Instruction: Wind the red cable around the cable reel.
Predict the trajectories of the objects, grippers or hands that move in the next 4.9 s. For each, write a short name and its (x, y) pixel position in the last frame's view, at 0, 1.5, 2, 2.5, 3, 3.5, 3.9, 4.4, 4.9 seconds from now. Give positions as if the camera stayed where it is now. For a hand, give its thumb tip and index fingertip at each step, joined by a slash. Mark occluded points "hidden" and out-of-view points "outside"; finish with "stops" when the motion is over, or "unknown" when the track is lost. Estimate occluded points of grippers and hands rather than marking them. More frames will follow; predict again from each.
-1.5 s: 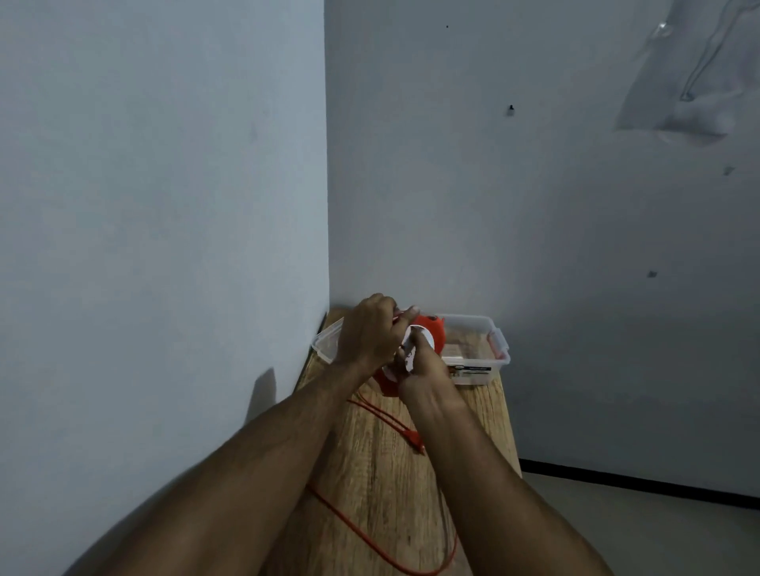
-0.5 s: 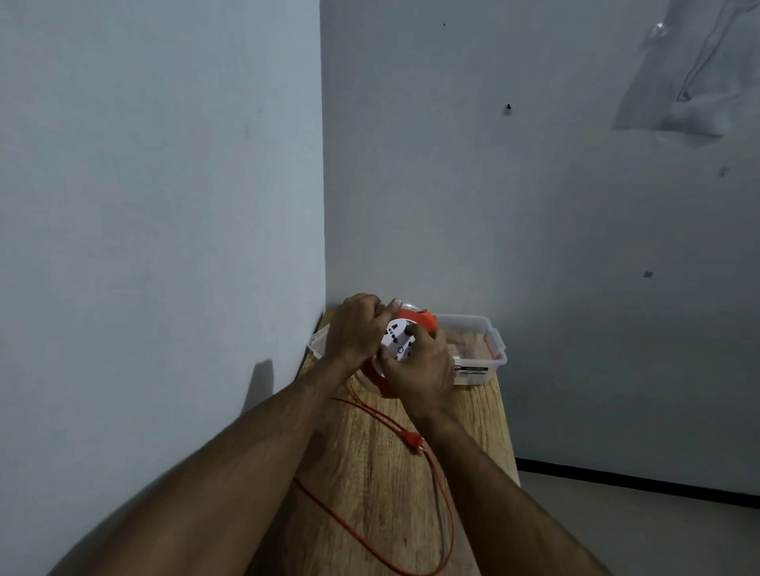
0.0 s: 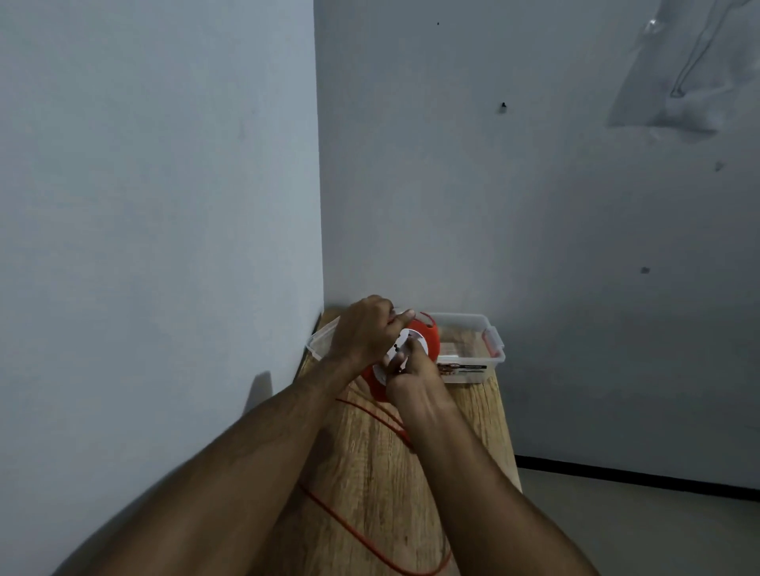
red cable with plug: (366, 543) (366, 543) (366, 543) (366, 543) (366, 543) (361, 534) (364, 478) (365, 474) (361, 463)
left hand: (409, 308)/(389, 320) (391, 291)/(378, 311) (398, 294)/(383, 316) (401, 302)/(383, 318) (397, 295)/(384, 317) (404, 304)/(384, 317) (388, 289)/(377, 312) (399, 293)/(384, 310) (409, 306)/(389, 315)
right hand: (404, 331)/(398, 351) (410, 338)/(425, 329) (373, 340)/(406, 323) (398, 333)/(393, 346) (366, 343)/(404, 320) (390, 326)/(401, 342) (406, 339)/(419, 342) (370, 345)/(403, 320) (406, 326)/(396, 343)

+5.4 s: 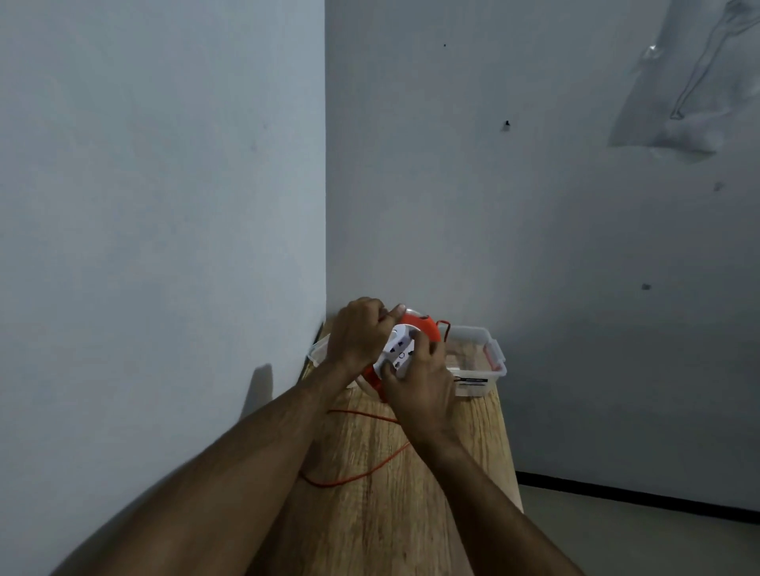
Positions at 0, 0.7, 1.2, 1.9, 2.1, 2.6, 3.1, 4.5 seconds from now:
red cable with plug: (357, 477) (354, 478) (353, 466) (356, 467) (356, 454) (343, 443) (347, 441) (348, 390)
right hand: (378, 355)/(412, 331) (390, 339)/(411, 352) (413, 351)/(421, 350) (382, 342)/(415, 334) (399, 338)/(422, 357) (398, 345)/(418, 336) (375, 346)/(405, 329) (375, 351)/(408, 328)

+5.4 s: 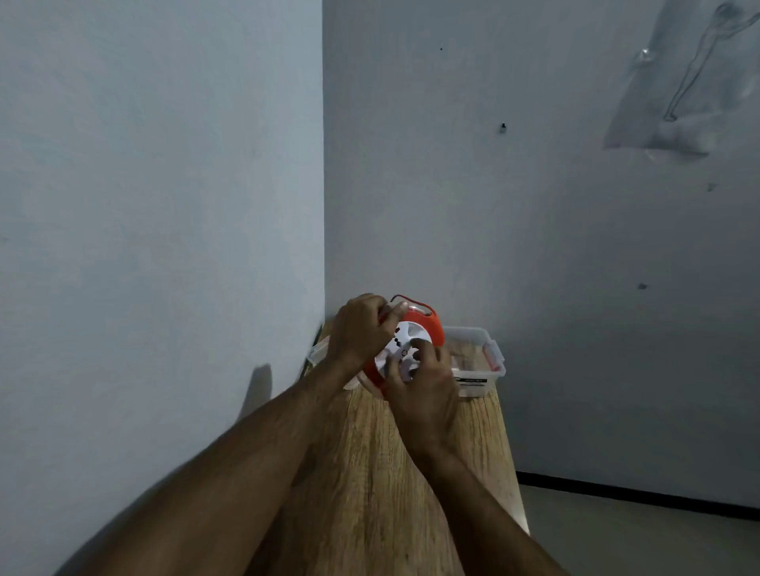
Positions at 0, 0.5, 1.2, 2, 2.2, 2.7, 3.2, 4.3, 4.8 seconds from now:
red and white cable reel: (403, 349) (403, 357) (401, 353) (400, 361) (400, 365) (395, 357) (389, 362) (396, 357) (400, 361)
red cable with plug: (410, 299) (409, 305) (432, 299) (427, 321) (427, 323) (426, 329) (426, 336) hidden (439, 317)
left hand: (401, 303)/(388, 320) (405, 311)/(390, 322) (397, 306)/(384, 322) (406, 315)/(389, 323) (405, 322)/(388, 331) (396, 312)/(383, 328) (394, 314)/(378, 325) (399, 313)/(385, 323) (405, 316)/(389, 319)
right hand: (391, 354)/(416, 339) (379, 352)/(409, 338) (405, 353)/(422, 345) (394, 346)/(416, 355) (405, 344)/(400, 361) (369, 363)/(404, 332) (367, 353)/(394, 343) (370, 357)/(403, 333) (384, 352)/(417, 348)

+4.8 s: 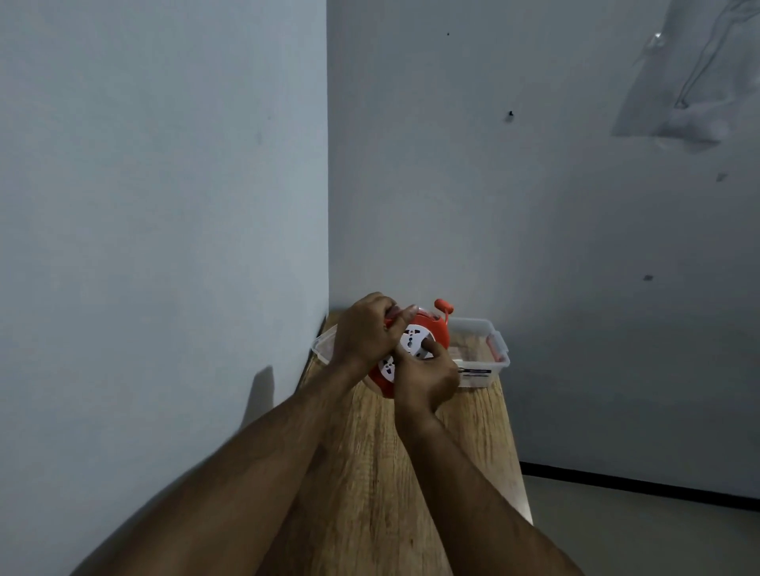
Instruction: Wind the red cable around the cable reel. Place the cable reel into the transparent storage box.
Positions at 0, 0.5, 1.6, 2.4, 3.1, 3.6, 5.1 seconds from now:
red and white cable reel: (407, 350) (414, 348) (384, 378) (329, 469) (324, 465) stops
red cable with plug: (444, 308) (463, 310) (404, 320) (343, 414) stops
left hand: (411, 306)/(395, 309) (418, 305)/(401, 309) (356, 338)/(361, 348) (303, 439)/(302, 437) (315, 413)/(309, 402) (406, 350)/(399, 335) (424, 337)/(411, 321)
right hand: (390, 342)/(423, 338) (406, 314)/(404, 337) (410, 363)/(416, 349) (356, 451)/(362, 438) (368, 434)/(380, 421) (467, 362)/(477, 352) (501, 354)/(510, 351)

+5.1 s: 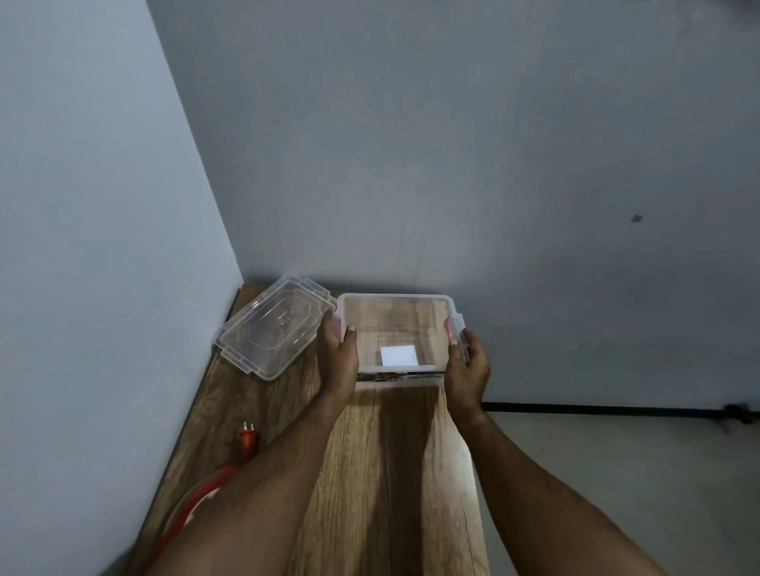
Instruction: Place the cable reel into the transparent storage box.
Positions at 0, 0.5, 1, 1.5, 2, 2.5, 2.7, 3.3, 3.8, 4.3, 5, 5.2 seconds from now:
red and white cable reel: (199, 505) (199, 505) (199, 505) (199, 505) (199, 505) (221, 531) (226, 524) (205, 481) (365, 433) (386, 465) stops
red cable with plug: (248, 442) (248, 442) (248, 442) (248, 442) (248, 442) (245, 444) (248, 441) (222, 380) (421, 351) (450, 418) (444, 430) (443, 431)
transparent storage box: (398, 338) (400, 380) (397, 441) (396, 459) stops
left hand: (352, 326)/(335, 305) (346, 370)/(338, 353) (335, 447)/(323, 419) (329, 466)/(303, 432) (214, 486)/(194, 464) (158, 542)/(128, 517) (170, 542)/(148, 518) (127, 504)/(129, 478) (323, 414)/(317, 388) (365, 435)/(367, 405) (364, 451)/(363, 414) (361, 452)/(363, 424)
right hand: (453, 339)/(465, 331) (464, 384)/(472, 374) (467, 462)/(478, 446) (476, 487)/(489, 469) (324, 491)/(337, 452) (231, 535)/(246, 497) (230, 527)/(251, 490) (188, 470)/(216, 432) (394, 403)/(407, 401) (426, 433)/(463, 419) (430, 449)/(450, 442) (430, 450)/(444, 445)

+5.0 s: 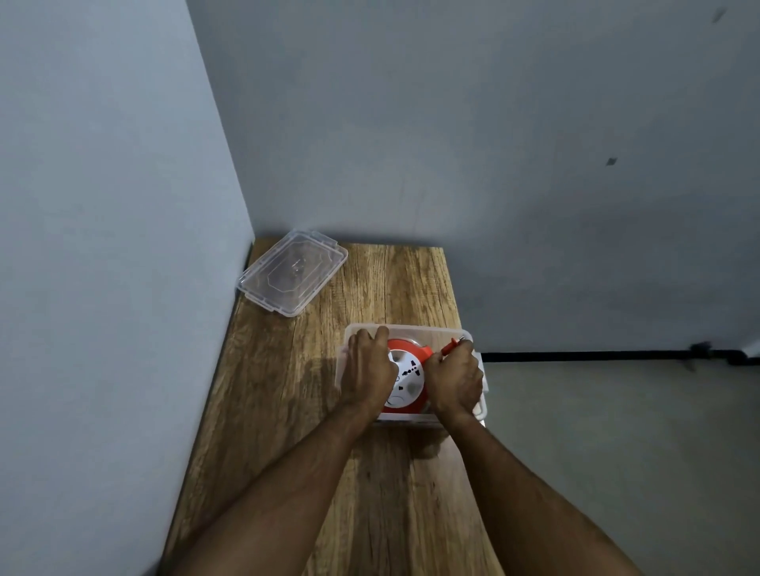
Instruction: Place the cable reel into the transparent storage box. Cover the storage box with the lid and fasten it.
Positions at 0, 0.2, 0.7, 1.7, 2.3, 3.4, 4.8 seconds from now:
transparent box lid: (293, 272) (293, 272) (293, 272) (290, 267) (293, 277) (312, 268) (421, 329)
left hand: (385, 357)/(382, 328) (383, 358)/(382, 337) (385, 348)/(370, 317) (274, 275)/(241, 269) (275, 275)/(233, 273) (279, 261)/(235, 253) (344, 346)/(341, 360)
right hand: (440, 354)/(456, 348) (440, 355)/(451, 351) (427, 349)/(449, 329) (318, 253)/(326, 235) (311, 251)/(321, 241) (342, 243)/(351, 236) (507, 331)/(497, 322)

